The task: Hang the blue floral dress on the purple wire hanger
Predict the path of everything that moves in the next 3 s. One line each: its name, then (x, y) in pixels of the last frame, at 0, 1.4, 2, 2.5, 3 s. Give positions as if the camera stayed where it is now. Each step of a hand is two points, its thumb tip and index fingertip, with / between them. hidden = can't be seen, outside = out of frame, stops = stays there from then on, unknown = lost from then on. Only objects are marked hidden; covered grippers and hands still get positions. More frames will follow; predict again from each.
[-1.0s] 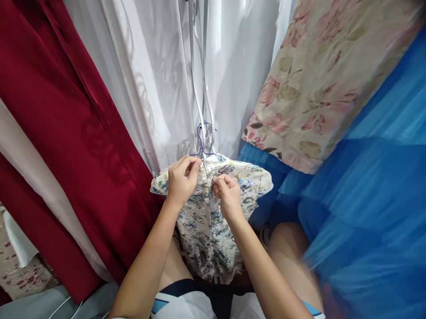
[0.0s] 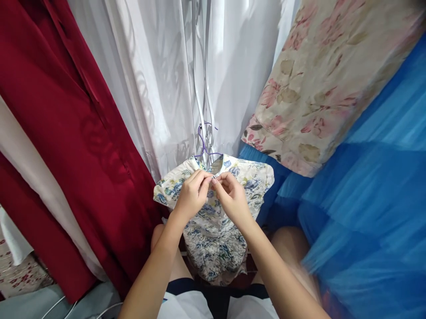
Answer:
blue floral dress: (213, 220) (224, 272) (243, 215) (219, 219) (213, 217)
left hand: (210, 179)/(214, 182) (223, 230)/(224, 218) (212, 232)/(210, 239) (171, 211)/(170, 211) (169, 164)/(167, 155)
right hand: (213, 181)/(216, 184) (226, 245)/(222, 258) (250, 161)/(256, 171) (233, 165)/(229, 168) (238, 166)/(235, 173)

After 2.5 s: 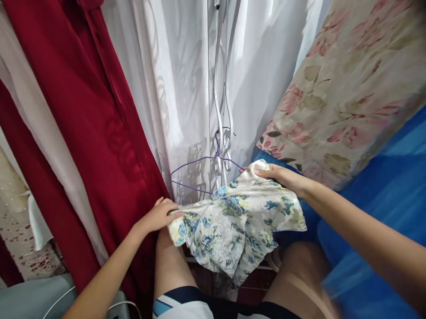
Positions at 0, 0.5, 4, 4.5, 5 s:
purple wire hanger: (212, 170) (212, 170) (232, 160) (233, 166) (233, 166)
left hand: (183, 213)/(182, 213) (184, 166)/(183, 156) (199, 194)/(193, 184) (203, 212)/(187, 199) (212, 223)/(202, 212)
right hand: (252, 172)/(247, 174) (256, 172)/(252, 179) (250, 160)/(257, 160) (257, 217)/(250, 192) (227, 232)/(229, 242)

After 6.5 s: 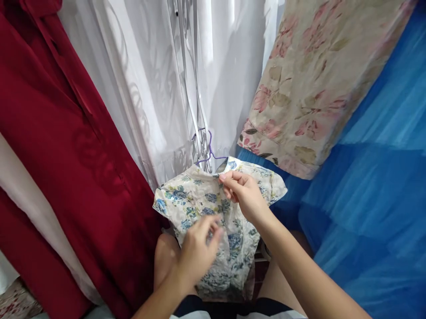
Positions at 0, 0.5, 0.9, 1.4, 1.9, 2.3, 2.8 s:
blue floral dress: (220, 222) (220, 223) (223, 220) (226, 229) (262, 232) (250, 269) (236, 249)
left hand: (217, 230)/(222, 220) (210, 174)/(212, 178) (176, 162)/(179, 165) (177, 211)/(177, 215) (231, 235)/(240, 239) (238, 241)/(232, 214) (187, 242)/(179, 243)
right hand: (220, 173)/(223, 184) (220, 188)/(224, 197) (211, 201)/(217, 209) (232, 234)/(239, 249) unknown

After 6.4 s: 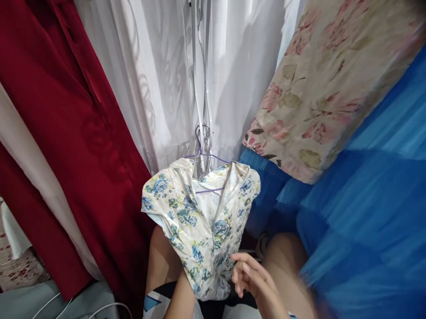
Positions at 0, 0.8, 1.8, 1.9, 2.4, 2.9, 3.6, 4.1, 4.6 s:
blue floral dress: hidden (198, 219) (206, 214) (203, 223) (198, 207) (215, 229) (232, 272) (219, 218) (204, 218)
right hand: (243, 262)/(230, 259) (212, 240)/(215, 252) (203, 169)/(202, 175) (202, 172)/(202, 178) (199, 191)/(202, 197) (203, 231)/(207, 237) (232, 254)/(232, 247) (228, 165)/(228, 171) (223, 168)/(216, 166)

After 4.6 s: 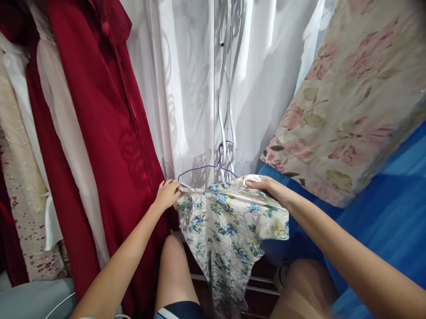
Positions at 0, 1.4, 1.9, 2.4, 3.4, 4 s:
blue floral dress: (225, 232) (155, 266) (230, 212) (231, 239) (244, 232) (239, 225)
purple wire hanger: (213, 172) (181, 216) (250, 172) (236, 182) stops
left hand: (179, 193)/(182, 190) (213, 179)/(218, 193) (183, 195)/(196, 192) (197, 226)/(192, 219) (235, 270)/(237, 270) (250, 276)/(258, 271)
right hand: (246, 184)/(239, 180) (224, 248)/(226, 202) (289, 211)/(288, 190) (286, 222)/(288, 200) (236, 263)/(241, 284) (241, 180)/(240, 190)

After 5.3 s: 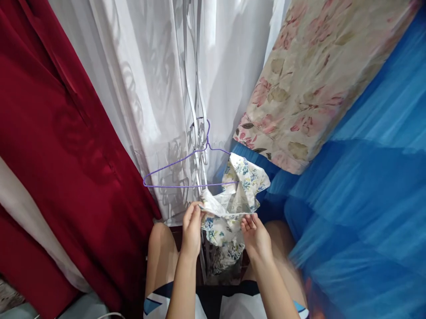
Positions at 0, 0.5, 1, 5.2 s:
blue floral dress: (230, 208) (234, 249) (224, 250) (194, 216)
left hand: (197, 207)/(202, 208) (221, 220)/(237, 215) (166, 237)/(159, 238) (174, 252)/(184, 236)
right hand: (253, 212)/(251, 216) (229, 242)/(224, 251) (255, 231)/(248, 233) (214, 239)/(212, 234)

